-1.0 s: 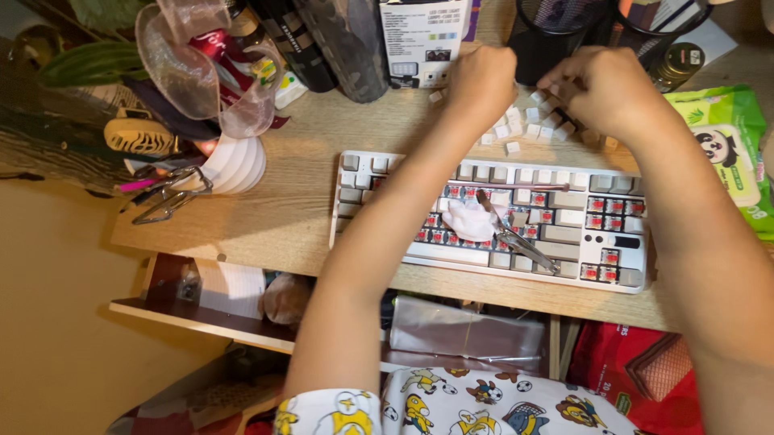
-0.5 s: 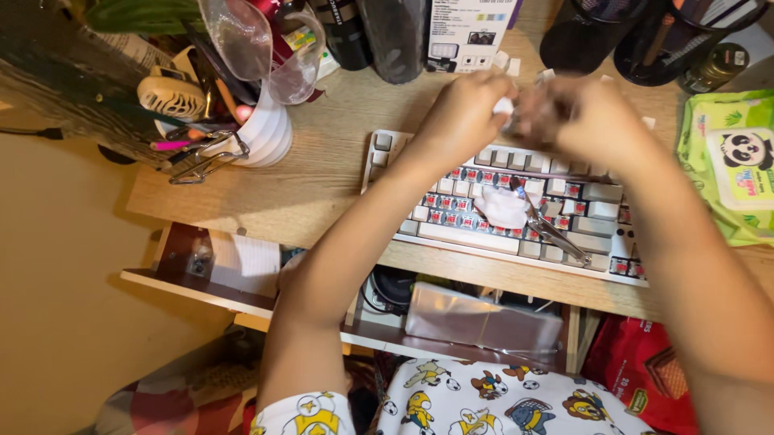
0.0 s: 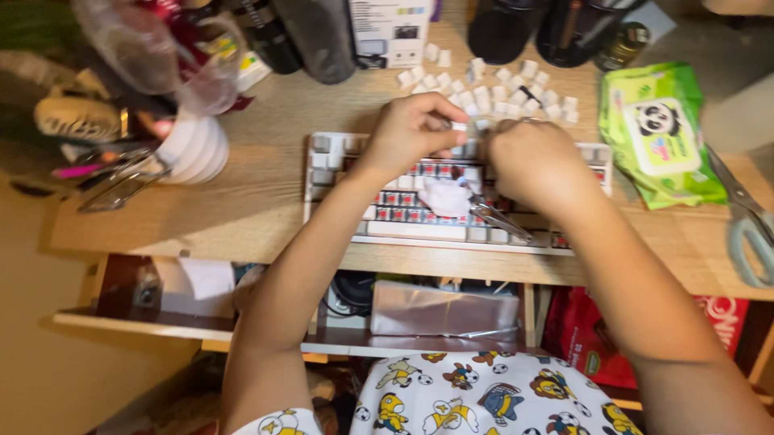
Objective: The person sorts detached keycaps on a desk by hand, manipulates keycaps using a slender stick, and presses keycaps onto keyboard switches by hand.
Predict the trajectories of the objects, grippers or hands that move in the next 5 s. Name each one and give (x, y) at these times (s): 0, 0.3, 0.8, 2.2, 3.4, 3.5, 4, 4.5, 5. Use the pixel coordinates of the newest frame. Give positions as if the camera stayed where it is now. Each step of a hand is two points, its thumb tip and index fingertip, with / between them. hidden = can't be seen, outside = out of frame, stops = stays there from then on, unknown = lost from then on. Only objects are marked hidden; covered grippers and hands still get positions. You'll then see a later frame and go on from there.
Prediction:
white keycap: (460, 128) (470, 134) (474, 139) (453, 126) (479, 109) (477, 111) (449, 112) (391, 143) (389, 142)
slender pink stick: (474, 163) hidden hidden (522, 61) (568, 44) (570, 31) (524, 40) (415, 97) (390, 107)
left hand: (460, 139)/(463, 121) (475, 148)/(476, 128) (481, 152)/(477, 129) (460, 139)/(449, 95) (482, 120)/(467, 83) (481, 118)/(462, 85) (460, 120)/(441, 82) (393, 146)/(391, 132) (388, 170)/(397, 160)
right hand: (509, 171)/(504, 160) (506, 163)/(495, 141) (515, 174)/(505, 159) (477, 100)/(479, 86) (504, 82)/(523, 74) (499, 78)/(517, 69) (488, 78)/(492, 76) (418, 116)/(410, 115) (399, 143)/(395, 132)

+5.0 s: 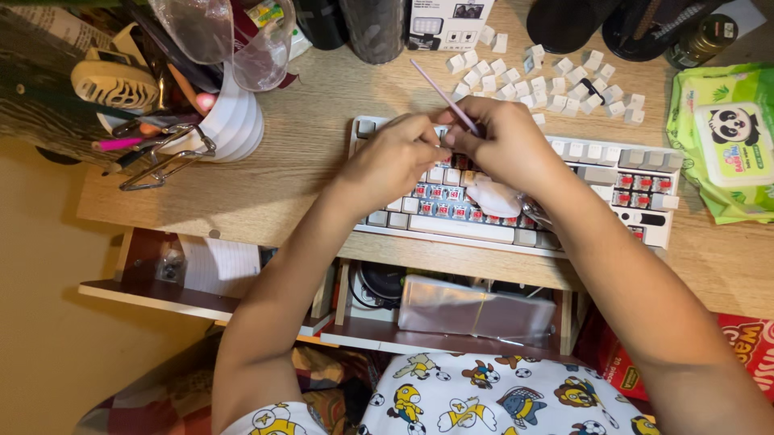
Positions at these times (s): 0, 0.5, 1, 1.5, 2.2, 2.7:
slender pink stick: (446, 98) (431, 122) (434, 124) (428, 132) (613, 63) (636, 38)
left hand: (438, 164)/(449, 155) (432, 165)/(430, 159) (432, 176)/(429, 172) (439, 178)/(429, 175) (528, 116)/(528, 114) (513, 74)/(529, 58)
right hand: (452, 137)/(447, 124) (449, 157)/(447, 149) (448, 157)/(446, 149) (453, 156)/(444, 143) (612, 84)/(612, 87) (622, 75)/(627, 86)

